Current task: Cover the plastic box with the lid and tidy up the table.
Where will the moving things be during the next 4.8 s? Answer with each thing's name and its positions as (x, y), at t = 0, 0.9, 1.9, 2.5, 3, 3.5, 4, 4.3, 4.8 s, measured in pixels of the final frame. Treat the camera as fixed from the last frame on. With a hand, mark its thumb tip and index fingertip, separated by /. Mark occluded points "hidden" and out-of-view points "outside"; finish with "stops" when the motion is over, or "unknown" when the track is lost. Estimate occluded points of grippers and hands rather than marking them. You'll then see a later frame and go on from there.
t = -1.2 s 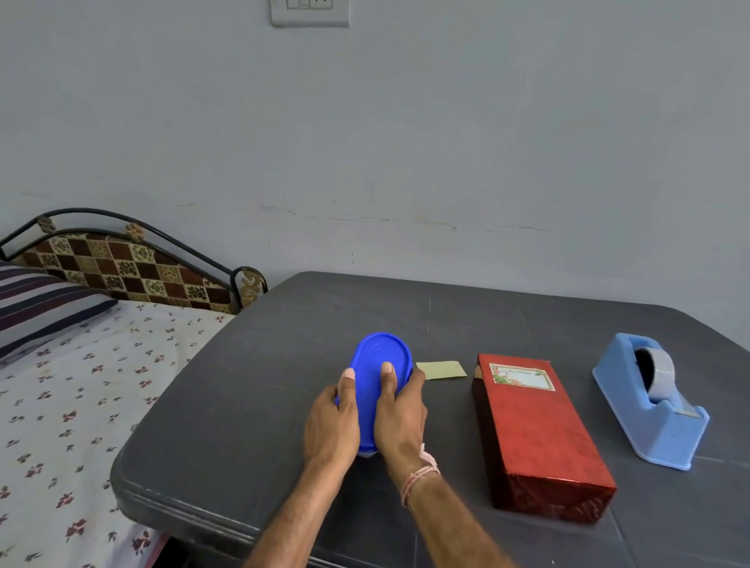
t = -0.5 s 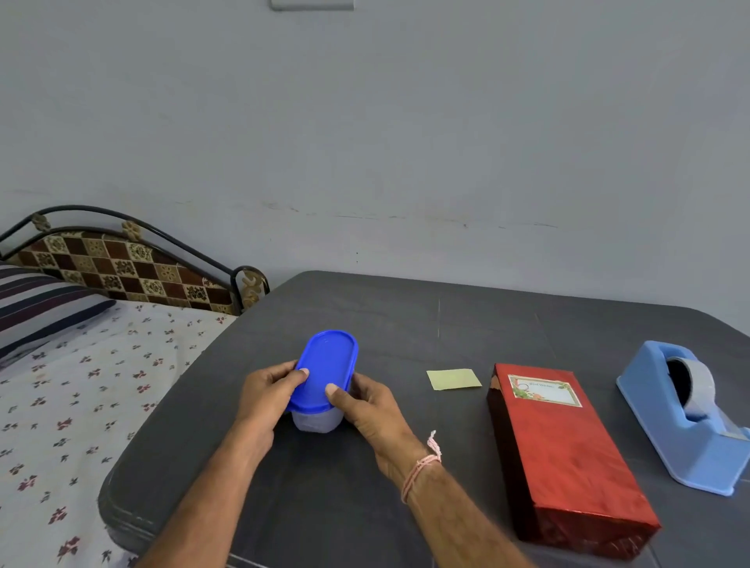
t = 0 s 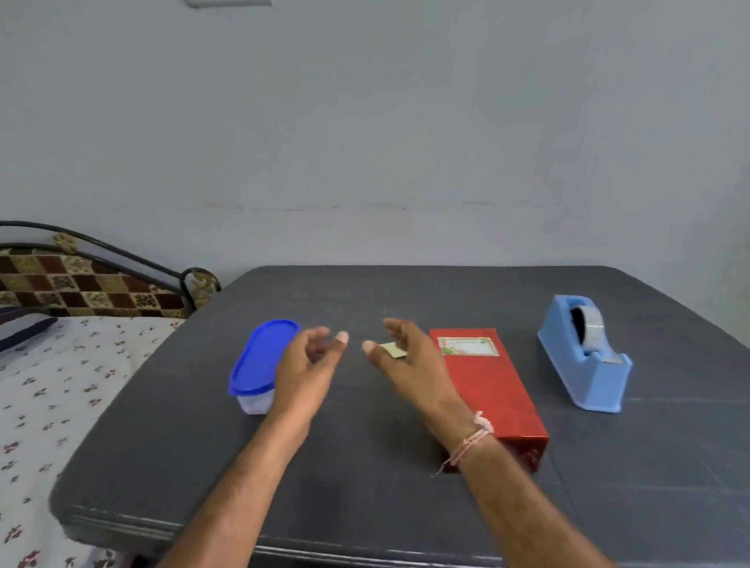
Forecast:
red wrapped gift box: (490, 392) (380, 287) (362, 307) (353, 309) stops
light blue tape dispenser: (584, 350) (584, 350) (584, 350) (584, 350) (646, 370) (694, 395) (680, 386) stops
yellow paper strip: (394, 349) (394, 349) (394, 349) (394, 349) (394, 349) (394, 349) (394, 349) (390, 353) (416, 337)
left hand: (342, 334)/(332, 331) (369, 285)/(359, 285) (347, 297)/(328, 300) (569, 334)/(554, 334) (672, 370)/(668, 372) (673, 387)/(636, 376) (383, 361)/(363, 348) (389, 354)/(373, 345) (407, 334)/(411, 338)
right hand: (363, 346)/(382, 321) (393, 289)/(401, 288) (378, 302)/(386, 306) (635, 318)/(651, 309) (696, 374)/(665, 375) outside/(749, 392) (418, 359)/(422, 341) (399, 357)/(402, 346) (427, 340)/(433, 341)

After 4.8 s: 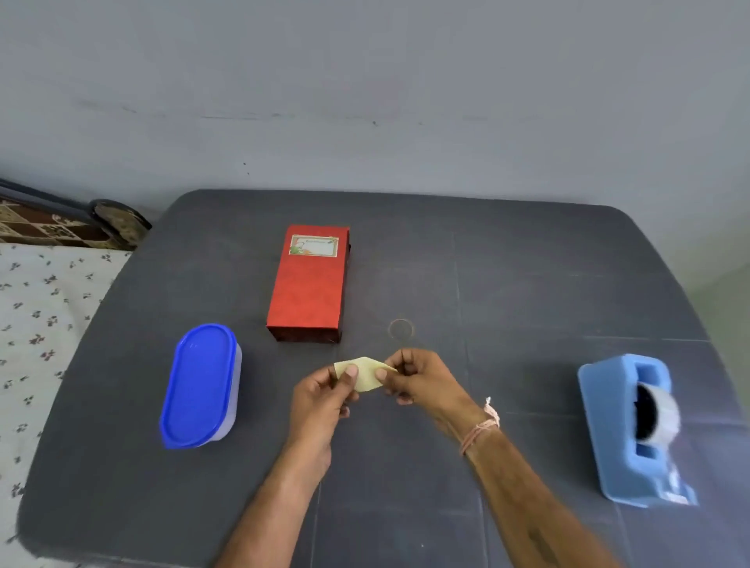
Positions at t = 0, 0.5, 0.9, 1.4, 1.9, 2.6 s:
yellow paper strip: (364, 372) (534, 401) outside outside outside (709, 302)
left hand: (354, 370)/(359, 370) (530, 381)/(521, 382) outside outside outside (716, 296)/(711, 296)
right hand: (377, 376)/(383, 375) (544, 388)/(523, 375) outside outside outside (713, 298)/(707, 296)

